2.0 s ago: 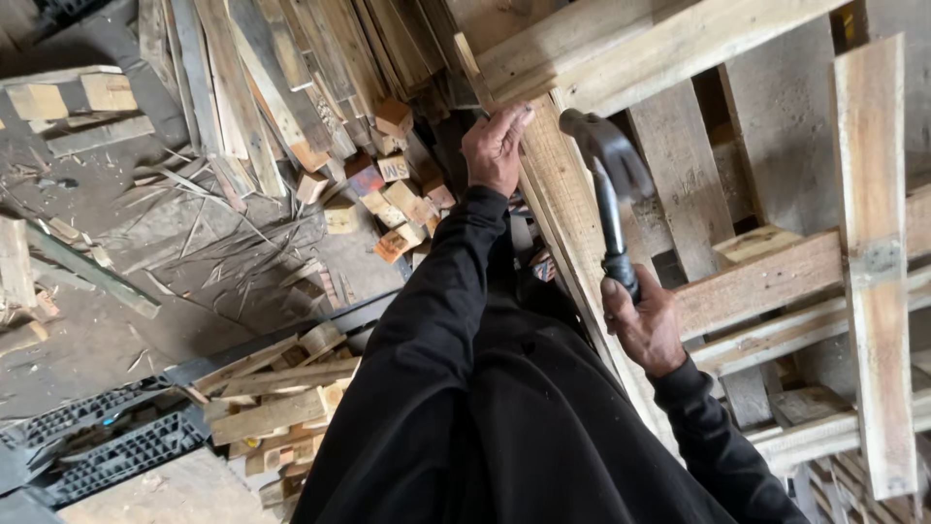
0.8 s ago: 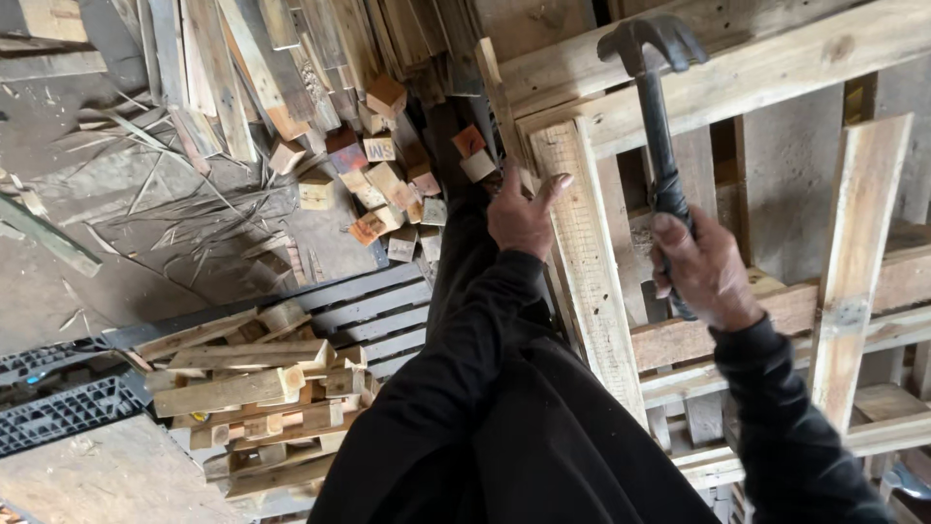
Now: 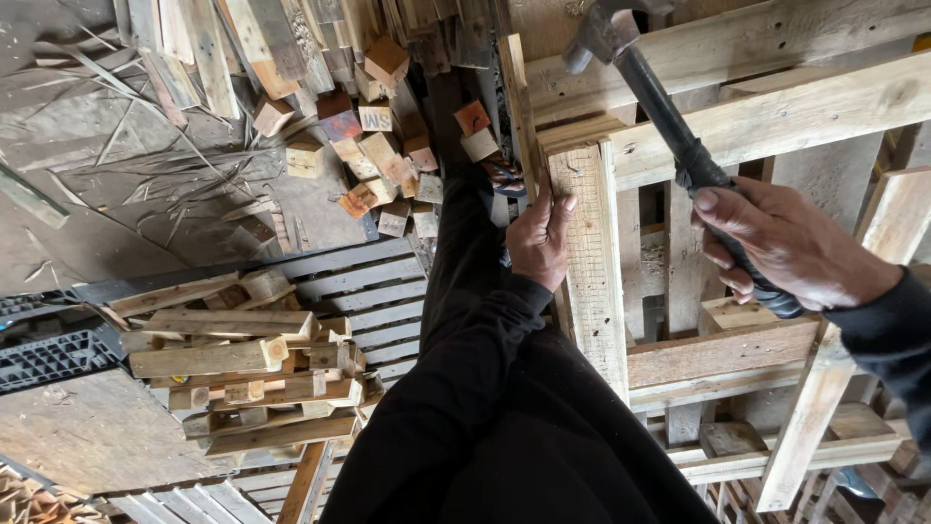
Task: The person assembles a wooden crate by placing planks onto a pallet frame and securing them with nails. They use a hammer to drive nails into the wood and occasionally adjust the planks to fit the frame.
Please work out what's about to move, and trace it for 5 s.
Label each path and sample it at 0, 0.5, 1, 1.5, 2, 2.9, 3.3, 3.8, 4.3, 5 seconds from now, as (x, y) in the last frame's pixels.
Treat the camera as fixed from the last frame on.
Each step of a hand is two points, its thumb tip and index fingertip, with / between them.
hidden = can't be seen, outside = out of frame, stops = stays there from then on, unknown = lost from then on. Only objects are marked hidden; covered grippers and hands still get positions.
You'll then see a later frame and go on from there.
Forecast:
claw hammer with black handle: (681, 143) (695, 193) (679, 210) (700, 184) (680, 180) (679, 264) (665, 230) (930, 255) outside (744, 266)
left hand: (572, 204)/(553, 169) (568, 201)/(549, 171) (568, 202)/(561, 178) (569, 203)/(542, 168) (571, 202)/(549, 169) (548, 178)/(540, 186) (529, 177)/(538, 182) (532, 165)/(545, 188) (529, 164)/(545, 185) (531, 162)/(539, 175)
right hand: (710, 205)/(726, 249) (729, 243)/(743, 286) (719, 272)/(740, 313) (733, 256)/(727, 287) (715, 238)/(717, 267) (662, 346)/(644, 319) (667, 285)/(634, 289) (848, 337)/(761, 316) (871, 326)/(803, 314) (684, 289)/(674, 261)

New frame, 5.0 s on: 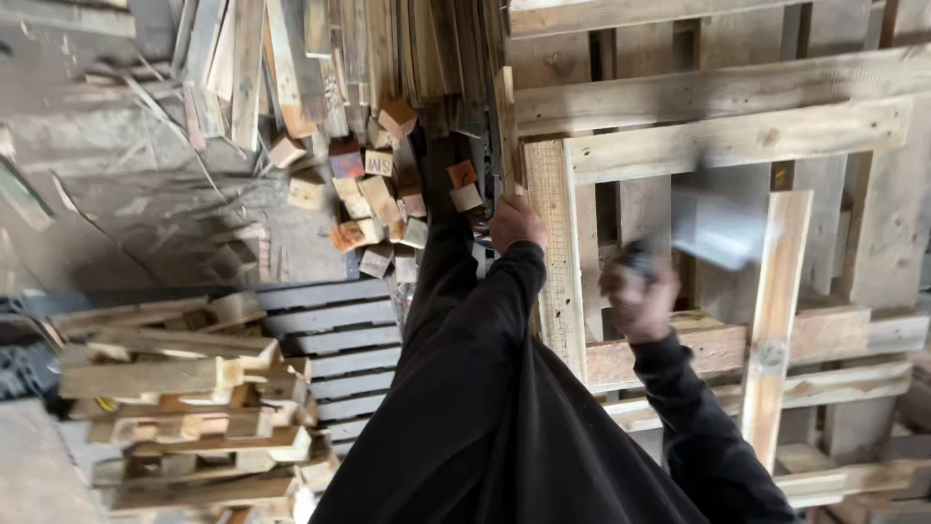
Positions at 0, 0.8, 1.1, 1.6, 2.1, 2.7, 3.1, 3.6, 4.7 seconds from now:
claw hammer with black handle: (669, 240) (531, 470) (518, 482) (490, 471) (417, 450) (453, 400) (468, 505) (516, 523) outside
left hand: (510, 183)/(516, 200) (583, 330)/(570, 319) (556, 382)/(540, 358) (554, 364)/(537, 344) (573, 358)/(572, 335) (560, 353)/(553, 330) (554, 350)/(548, 325) (557, 349)/(544, 324) (561, 366)/(545, 346)
right hand: (626, 259)/(619, 243) (509, 494)/(487, 510) (491, 496)/(469, 490) (458, 485)/(440, 474) (371, 485)/(388, 479) (420, 433)/(436, 438) (430, 521)/outside outside outside

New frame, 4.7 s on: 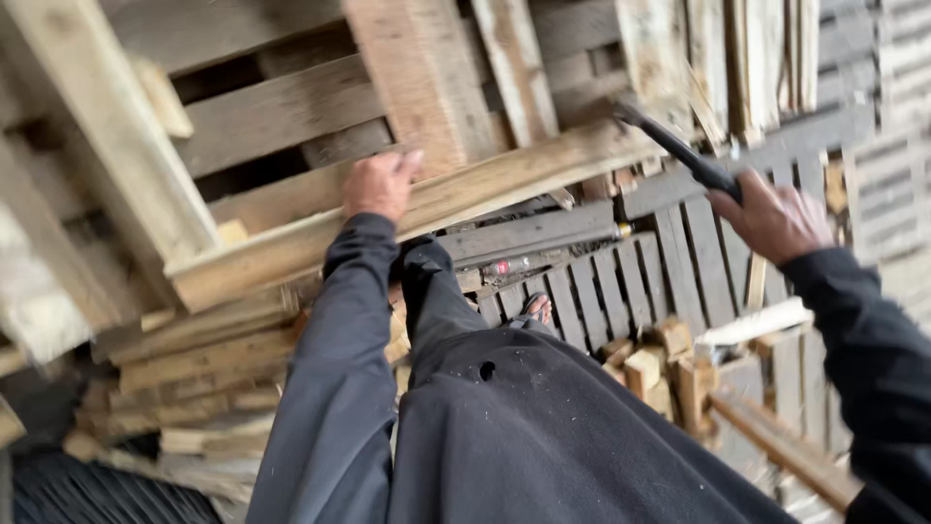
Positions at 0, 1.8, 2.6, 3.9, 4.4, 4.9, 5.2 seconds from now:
claw hammer with black handle: (691, 157) (551, 219) (547, 222) (549, 236) (511, 202) (603, 168) (555, 196)
handful of nails: hidden hidden (432, 236) (410, 182) (418, 171) hidden hidden
left hand: (419, 155)/(408, 173) (342, 113)/(349, 119) (421, 192)/(419, 200) (429, 170)/(420, 175) (438, 166)/(432, 165) (317, 135)/(296, 116) (317, 136)/(304, 126)
right hand: (707, 197)/(741, 195) (563, 270)/(568, 272) (552, 267)/(554, 258) (554, 277)/(565, 280) (533, 258)/(545, 253) (601, 255)/(595, 264) (546, 211)/(559, 217)

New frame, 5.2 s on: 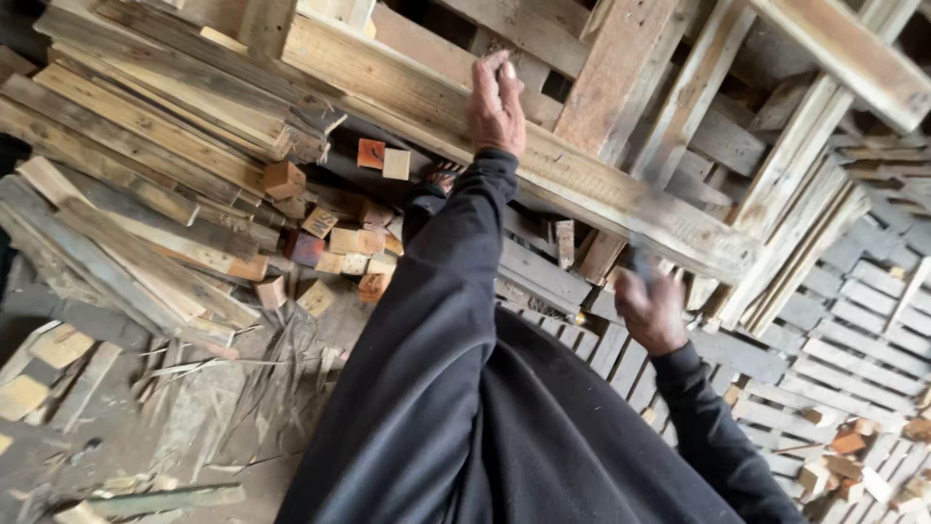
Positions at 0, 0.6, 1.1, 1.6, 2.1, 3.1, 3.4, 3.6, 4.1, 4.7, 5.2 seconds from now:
claw hammer with black handle: (640, 262) (604, 242) (579, 267) (585, 201) (646, 145) stops
orange-streaked plank with a grey patch: (844, 51) (844, 51) (844, 51) (844, 51) outside outside outside outside outside outside outside
left hand: (512, 61)/(507, 45) (516, 66)/(512, 60) (516, 89)/(511, 65) (519, 57)/(522, 62) (646, 50)/outside outside (801, 56)/outside (815, 49)/outside (800, 41)/outside (798, 19)/outside (831, 32)/outside
right hand: (629, 267)/(624, 280) (607, 277)/(609, 279) (573, 296)/(570, 308) (584, 247)/(600, 247) (734, 183)/(754, 174) (862, 30)/(852, 38) (817, 52)/(815, 55) (833, 50)/(832, 46) (870, 18)/(873, 22) (871, 22)/(872, 26) (865, 24)/(874, 21)

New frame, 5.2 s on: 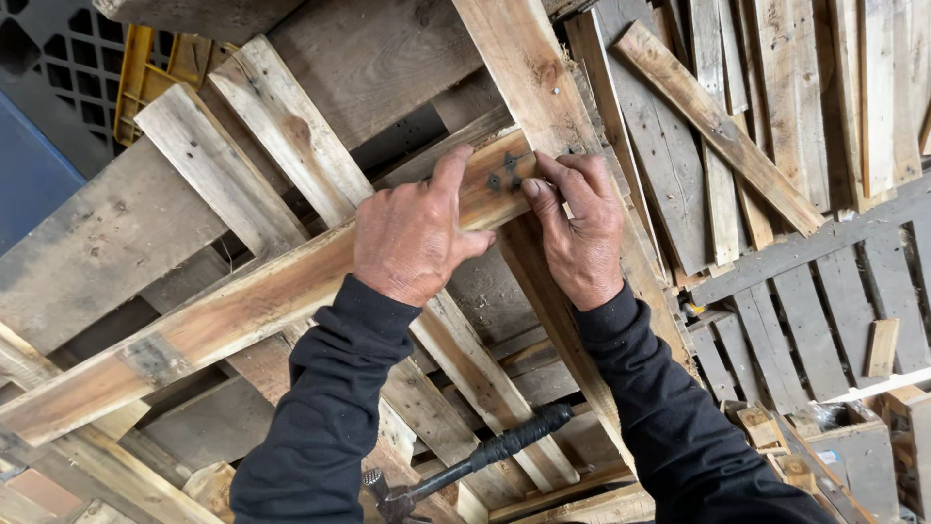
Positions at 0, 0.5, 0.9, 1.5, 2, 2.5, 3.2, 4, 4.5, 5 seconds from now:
claw hammer with black handle: (473, 463) (473, 463) (473, 463) (479, 424) (523, 401) (612, 338) (660, 267) (683, 291) (617, 269) (606, 283)
orange-streaked plank with a grey patch: (276, 294) (274, 290) (260, 263) (249, 290) stops
handful of nails: hidden hidden (429, 259) (387, 403) (341, 435) (445, 170) (490, 128) (394, 73) (404, 93) (416, 114)
left hand: (502, 238)/(466, 143) (501, 233)/(463, 150) (393, 214)/(432, 214) (371, 383)/(377, 377) (310, 419)/(332, 405) (485, 169)/(486, 160) (514, 119)/(509, 100) (404, 54)/(417, 49) (444, 9)/(434, 42) (452, 22)/(444, 44)
right hand: (526, 186)/(537, 155) (533, 175)/(541, 154) (551, 126)/(553, 122) (501, 431)/(485, 401) (546, 457)/(550, 444) (591, 390)/(595, 391) (627, 336)/(626, 320) (648, 373)/(634, 364) (601, 322)/(598, 329) (588, 333)/(590, 340)

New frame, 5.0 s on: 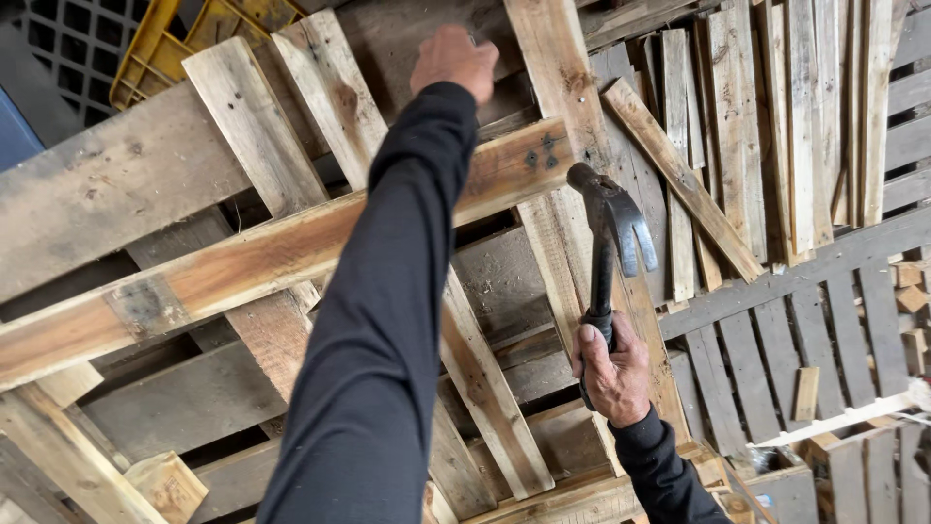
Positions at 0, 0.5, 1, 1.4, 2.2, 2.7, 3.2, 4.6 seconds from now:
claw hammer with black handle: (601, 284) (588, 280) (615, 265) (646, 241) (754, 249) (763, 249) (563, 330) outside
handful of nails: (464, 110) (476, 129) (517, 135) (523, 134) (516, 130) (494, 139) (473, 147) hidden
left hand: (483, 50)/(472, 68) (511, 122)/(511, 120) (537, 126)/(537, 120) (545, 128)/(546, 116) (542, 116)/(543, 110) (502, 92)/(498, 79) (498, 150)/(487, 152) (462, 63)/(459, 64)
right hand: (585, 325)/(582, 336) (573, 324)/(573, 334) (603, 306)/(598, 311) (625, 309)/(616, 304) (720, 317)/(690, 302) (720, 315)/(692, 325) (560, 372)/(550, 383) (798, 437)/(745, 367)

